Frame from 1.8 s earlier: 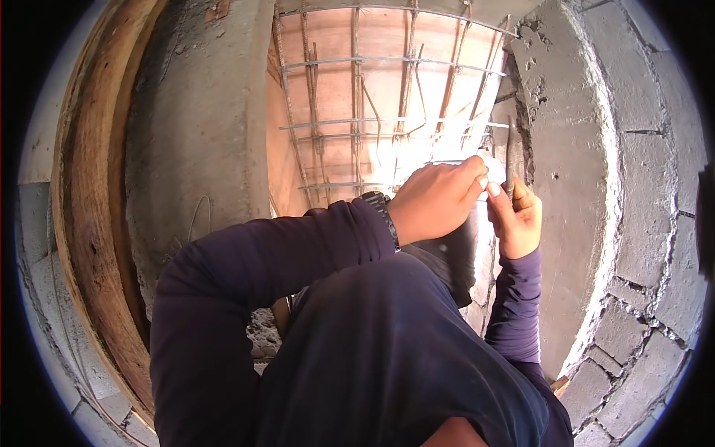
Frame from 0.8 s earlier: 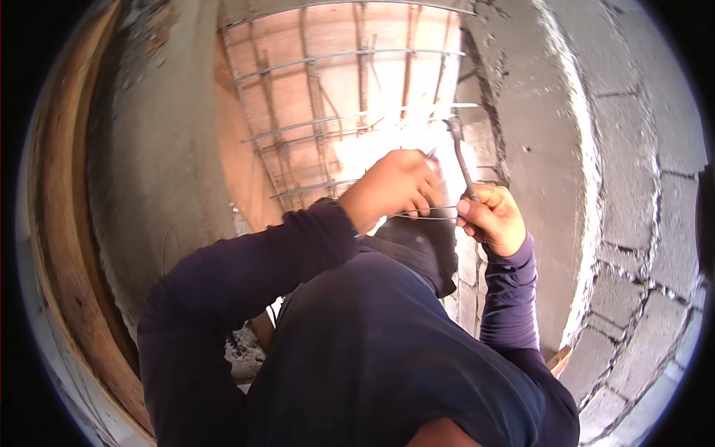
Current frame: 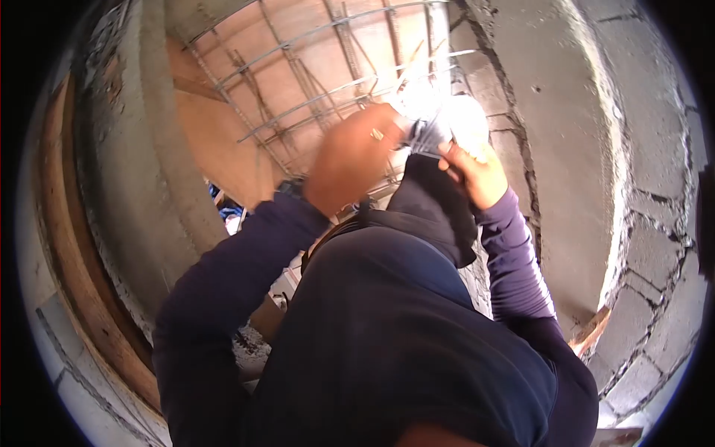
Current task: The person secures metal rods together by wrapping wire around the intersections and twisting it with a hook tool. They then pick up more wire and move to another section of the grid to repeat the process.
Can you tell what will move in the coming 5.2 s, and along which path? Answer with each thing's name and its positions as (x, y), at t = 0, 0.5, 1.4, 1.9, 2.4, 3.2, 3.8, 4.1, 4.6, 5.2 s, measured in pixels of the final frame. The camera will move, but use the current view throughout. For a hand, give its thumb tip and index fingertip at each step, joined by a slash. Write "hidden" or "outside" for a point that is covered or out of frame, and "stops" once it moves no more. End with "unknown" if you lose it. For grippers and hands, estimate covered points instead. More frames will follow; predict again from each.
metal rebar hook tool: hidden hidden (338, 35) (318, 62) (296, 73) (267, 55) (265, 70) (267, 73) (267, 78) (266, 73)
thin folded tie wire: (425, 136) (423, 117) hidden hidden hidden (246, 74) (244, 70) (244, 70) (247, 73) (250, 72)
left hand: (393, 124)/(392, 125) (420, 120)/(411, 122) (303, 71)/(308, 72) (237, 67)/(242, 66) (245, 68)/(251, 70) (241, 72)/(246, 73) (239, 70)/(243, 72) (237, 72)/(241, 73) (243, 79)/(247, 80) (258, 76)/(257, 80)
right hand: (449, 144)/(445, 159) (449, 113)/(442, 126) (339, 37)/(335, 47) (324, 74)/(316, 72) (297, 77)/(297, 78) (263, 60)/(269, 55) (269, 71)/(275, 72) (270, 75)/(276, 76) (266, 73)/(260, 83) (265, 73)/(268, 81)

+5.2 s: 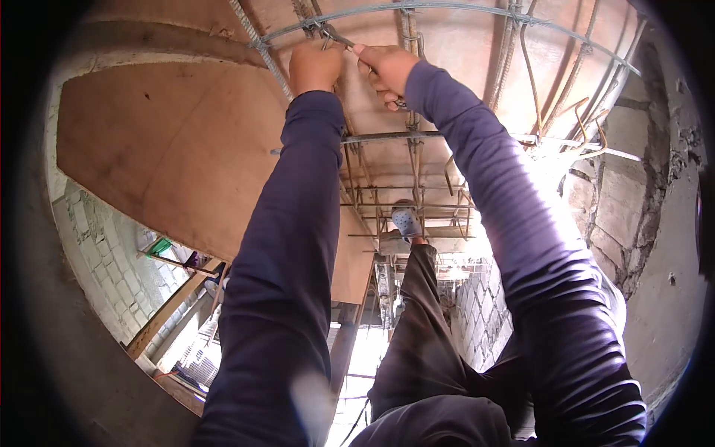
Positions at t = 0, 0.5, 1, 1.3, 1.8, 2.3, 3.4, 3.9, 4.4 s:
metal rebar hook tool: (355, 48) (351, 66) (345, 67) (344, 66) (354, 69) (355, 68) (355, 62) (347, 64) (340, 66)
left hand: (337, 46)/(333, 53) outside/(274, 3) outside/(291, 10) (316, 1)/(292, 9) outside/(289, 11) (316, 1)/(289, 12) outside/(291, 1) outside unknown
right hand: (354, 48)/(354, 65) (353, 67)/(343, 81) (341, 62)/(340, 91) (347, 82)/(376, 90) (347, 83)/(360, 89) (356, 79)/(363, 84) (339, 73)/(342, 82) (328, 92)/(335, 90) (324, 78)/(329, 84)

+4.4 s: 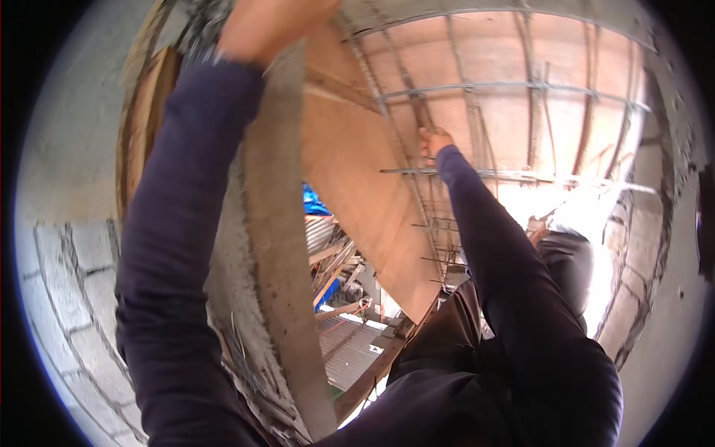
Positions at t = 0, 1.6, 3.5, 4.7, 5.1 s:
metal rebar hook tool: (428, 123) hidden hidden (588, 342) (582, 338)

